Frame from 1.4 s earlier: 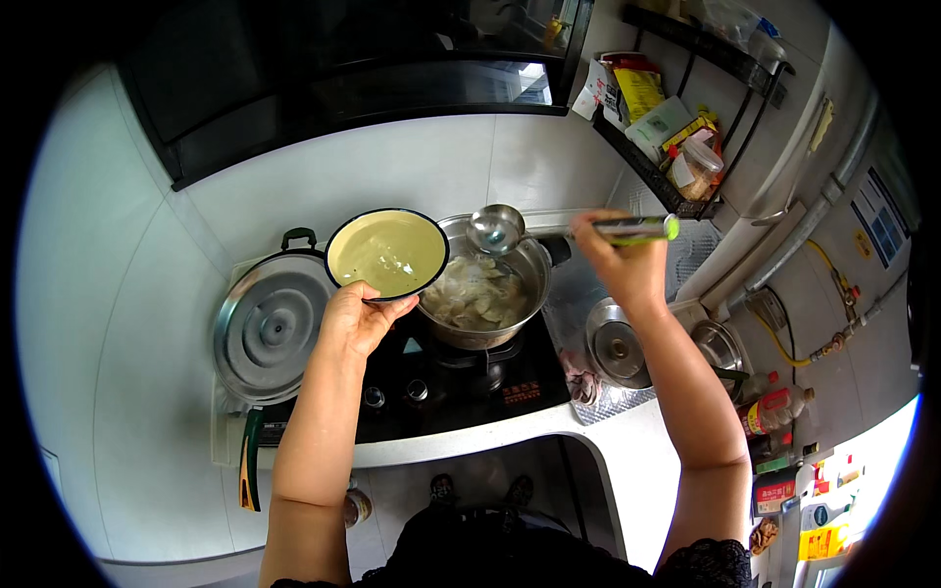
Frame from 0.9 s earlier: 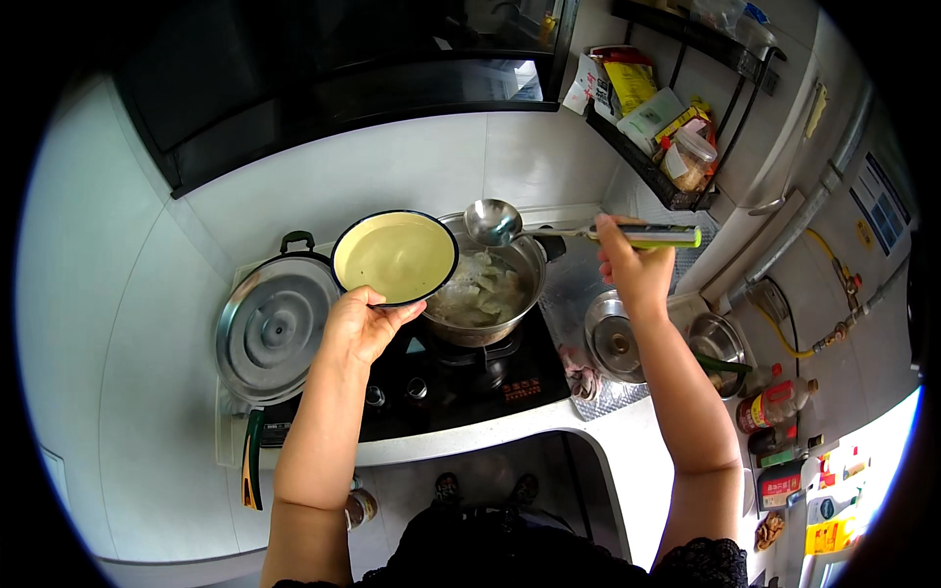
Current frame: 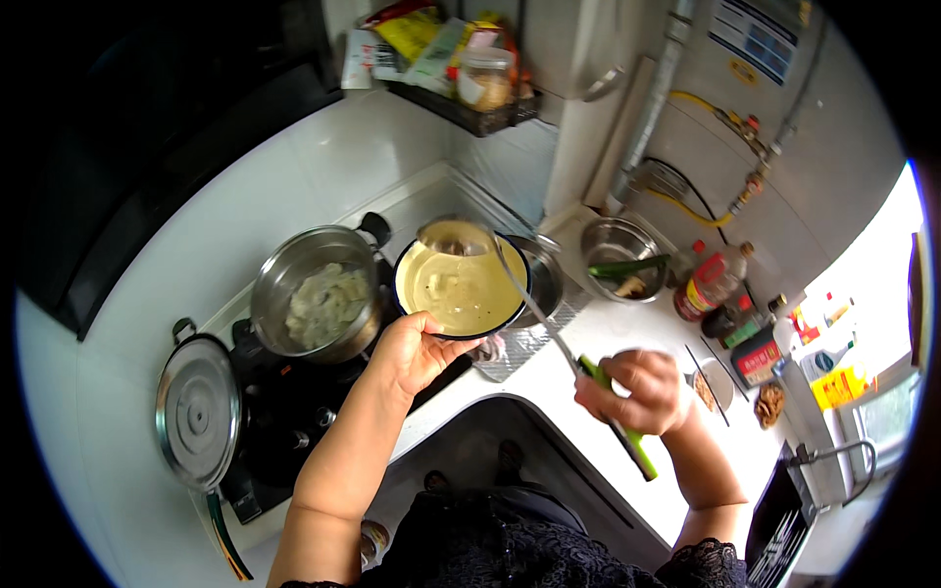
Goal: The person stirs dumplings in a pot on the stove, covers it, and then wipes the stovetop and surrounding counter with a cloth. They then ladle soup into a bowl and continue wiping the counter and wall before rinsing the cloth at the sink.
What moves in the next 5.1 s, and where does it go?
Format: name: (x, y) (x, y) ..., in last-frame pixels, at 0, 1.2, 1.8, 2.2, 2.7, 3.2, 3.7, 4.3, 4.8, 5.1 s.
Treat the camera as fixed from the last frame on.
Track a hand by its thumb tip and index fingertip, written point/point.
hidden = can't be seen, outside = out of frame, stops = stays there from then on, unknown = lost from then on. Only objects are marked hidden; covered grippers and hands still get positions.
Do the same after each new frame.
yellow enamel bowl with dark rim: (462, 287) (616, 352) stops
steel ladle with green handle: (544, 323) (651, 383) (642, 381) (637, 394) (639, 408) (635, 415) (638, 416) (640, 417) (647, 405) (640, 392)
left hand: (441, 323)/(459, 302) (592, 380)/(599, 378) (634, 394)/(631, 403) (637, 405)/(631, 413) (636, 432)/(629, 426) (636, 435)/(628, 426) (639, 441)/(631, 428) (635, 430)/(626, 411) (618, 415)/(607, 403) (519, 341)/(513, 347)
right hand: (596, 388)/(585, 382) (654, 440)/(647, 436) (648, 441)/(642, 440) (651, 452)/(651, 434) (638, 468)/(646, 453) (644, 469)/(652, 453) (651, 470)/(658, 453) (648, 470)/(660, 449) (635, 448)/(648, 426) (581, 411)/(590, 388)

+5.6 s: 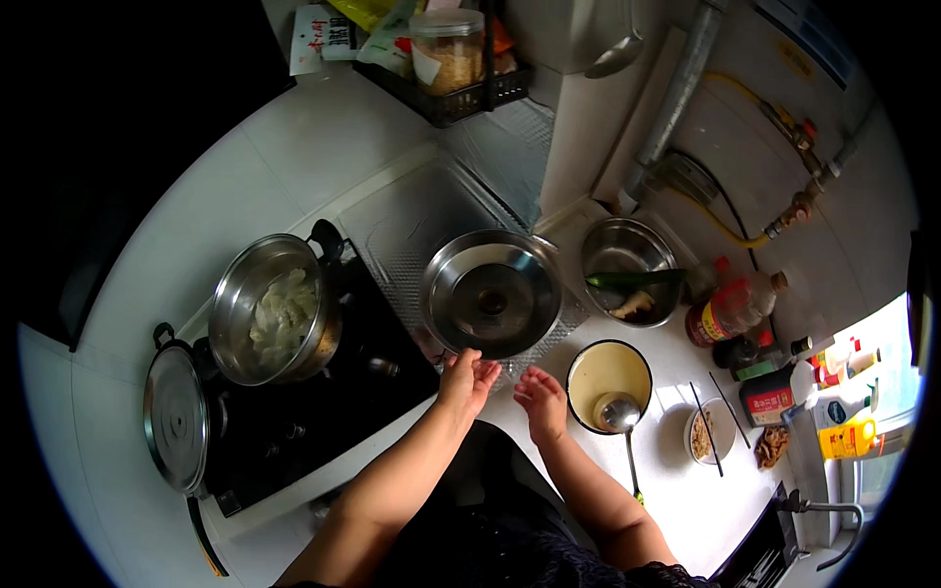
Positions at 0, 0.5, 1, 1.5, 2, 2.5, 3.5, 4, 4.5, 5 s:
domed steel pot lid with glass center and knob: (491, 295) (429, 309) (223, 285) (253, 305) stops
pink cleaning cloth: (445, 362) (445, 362) (445, 362) (445, 362) (445, 362) (445, 362) (438, 318) (442, 259) (438, 251) (438, 308)
left hand: (477, 351)/(474, 350) (388, 405)/(391, 385) (253, 425)/(246, 425) (266, 442)/(257, 439) (278, 439)/(269, 434) (321, 430)/(316, 427) (386, 454)/(386, 452) (435, 394)/(429, 371) stops
right hand: (533, 378)/(529, 367) (469, 307)/(444, 288) (231, 244)/(217, 216) (246, 287)/(238, 266) (247, 291)/(237, 271) (388, 290)/(391, 269) (445, 340)/(432, 322) (444, 277)/(435, 258) (435, 265)/(429, 250) (423, 337)/(421, 311)

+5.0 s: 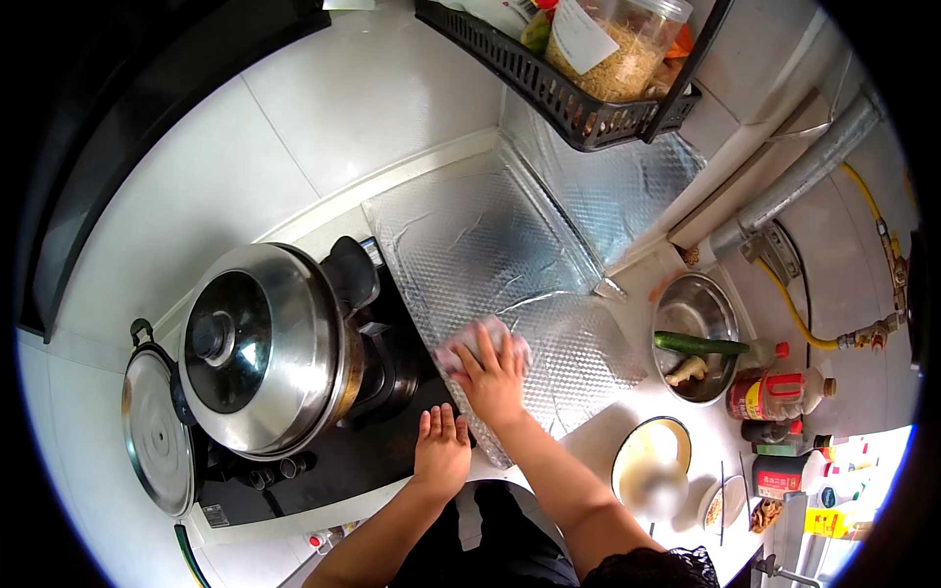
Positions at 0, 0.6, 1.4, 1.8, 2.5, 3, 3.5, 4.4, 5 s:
pink cleaning cloth: (482, 347) (538, 333) (532, 366) (615, 340) (597, 530) (518, 434) (562, 473) (397, 497) (435, 477)
left hand: (461, 438)/(457, 415) (465, 442)/(457, 414) (456, 439)/(452, 414) (461, 439)/(454, 405) (457, 465)/(458, 439) (449, 494)/(461, 496) (487, 457)/(507, 459) (386, 491)/(400, 483) (377, 497)/(395, 492)
right hand: (457, 376)/(461, 346) (522, 350)/(530, 331) (522, 376)/(526, 358) (599, 351)/(607, 335) (580, 541)/(591, 529) (516, 453)/(516, 437) (561, 491)/(564, 478) (411, 513)/(409, 503) (435, 478)/(434, 471)

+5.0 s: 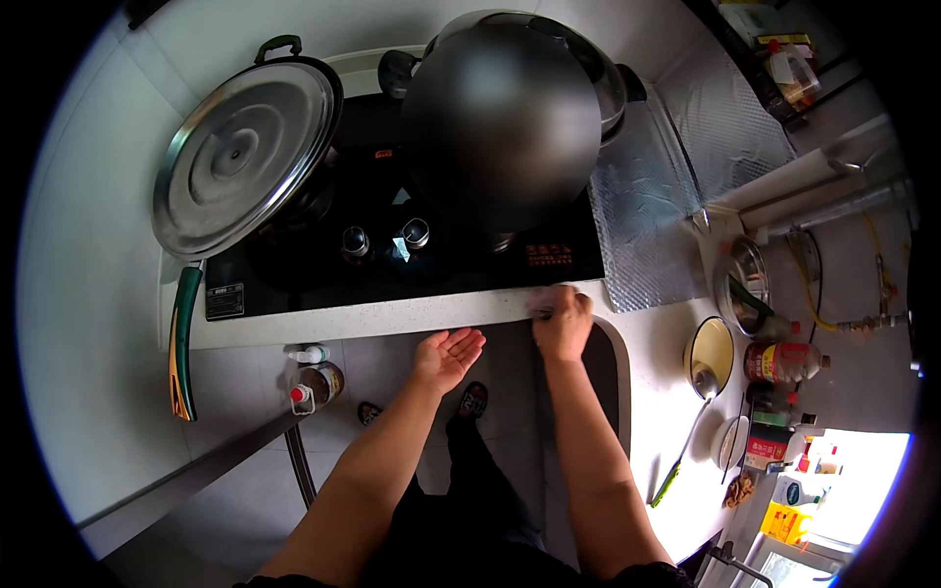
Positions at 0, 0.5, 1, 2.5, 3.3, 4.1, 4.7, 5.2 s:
pink cleaning cloth: (550, 303) (579, 297) (434, 317) (238, 315) (101, 404) (48, 280) (135, 241) (145, 284)
left hand: (447, 330)/(468, 329) (439, 330)/(459, 329) (393, 336)/(406, 330) (251, 354)/(263, 346) (206, 424)/(207, 409) (202, 440)/(205, 426) (202, 445)/(208, 431) (214, 456)/(222, 443)
right hand: (544, 308)/(553, 295) (567, 308)/(581, 287) (429, 337)/(436, 308) (249, 331)/(234, 316) (120, 426)/(97, 412) (58, 292)/(45, 270) (138, 261)/(133, 235) (153, 306)/(142, 280)

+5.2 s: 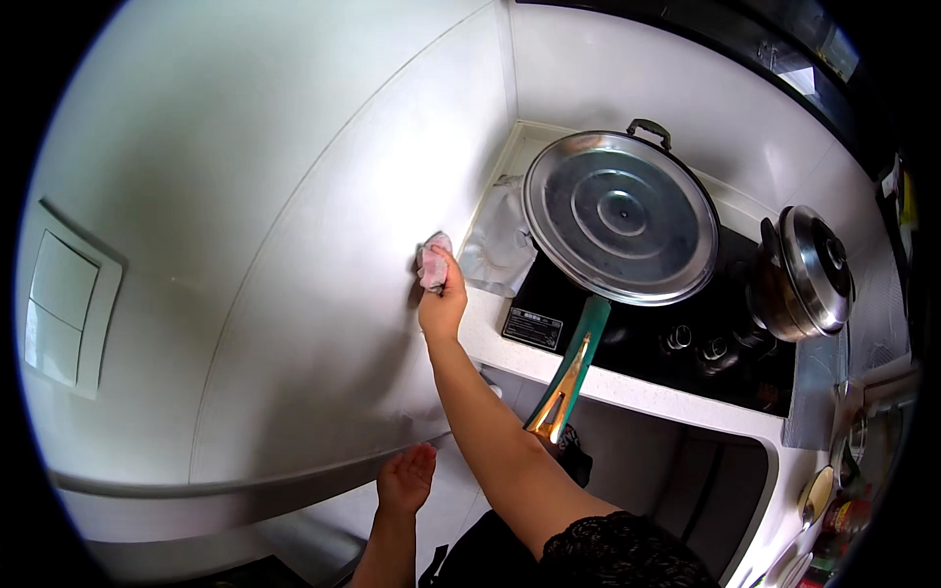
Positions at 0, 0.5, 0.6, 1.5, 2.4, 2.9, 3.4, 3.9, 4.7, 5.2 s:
pink cleaning cloth: (434, 262) (441, 268) (418, 323) (400, 342) (426, 53) (492, 86) (499, 122) (610, 49) (629, 109) (573, 76)
left hand: (399, 457)/(415, 448) (414, 454)/(430, 448) (421, 453)/(438, 448) (413, 447)/(431, 440) (414, 387)/(430, 375) (412, 393)/(426, 382) (411, 393)/(426, 384) (434, 315)/(451, 309) (433, 324)/(451, 320) (438, 326)/(455, 323)
right hand: (430, 287)/(435, 257) (441, 289)/(445, 257) (434, 326)/(430, 295) (399, 360)/(403, 324) (429, 77)/(443, 39) (480, 93)/(487, 87) (491, 126)/(496, 127) (612, 61)/(611, 41) (642, 128)/(627, 116) (588, 92)/(574, 86)

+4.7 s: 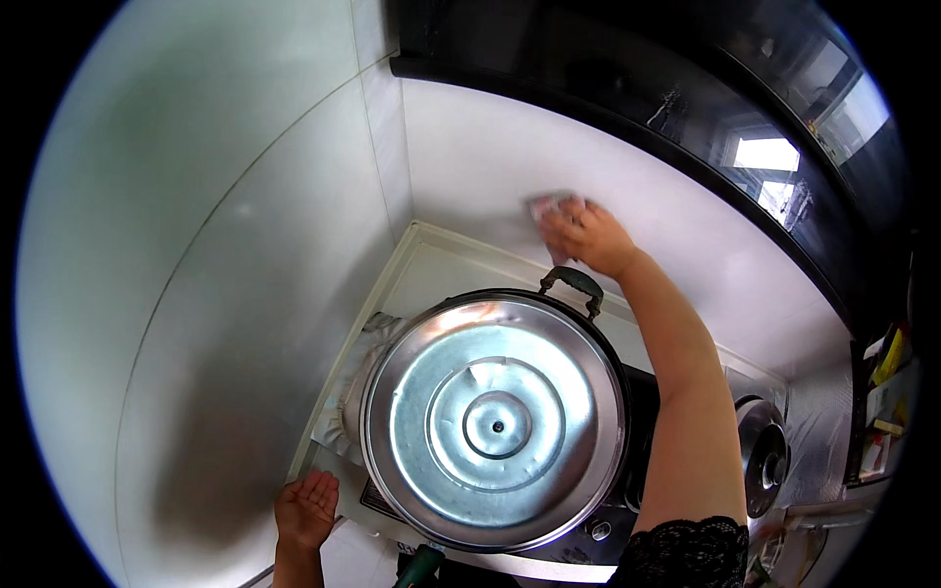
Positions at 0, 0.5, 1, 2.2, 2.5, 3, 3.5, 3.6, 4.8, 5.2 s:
pink cleaning cloth: (560, 223) (486, 177) (578, 240) (605, 334) (632, 283) (658, 537) outside outside outside outside
left hand: (296, 480)/(314, 475) (301, 483)/(319, 475) (298, 471)/(314, 465) (291, 474)/(310, 470) (282, 477)/(301, 470) outside outside outside outside unknown
right hand: (572, 253)/(555, 235) (503, 203)/(484, 192) (593, 255)/(578, 253) (612, 339)/(610, 342) (638, 296)/(637, 295) (660, 553)/(652, 519) outside outside outside outside

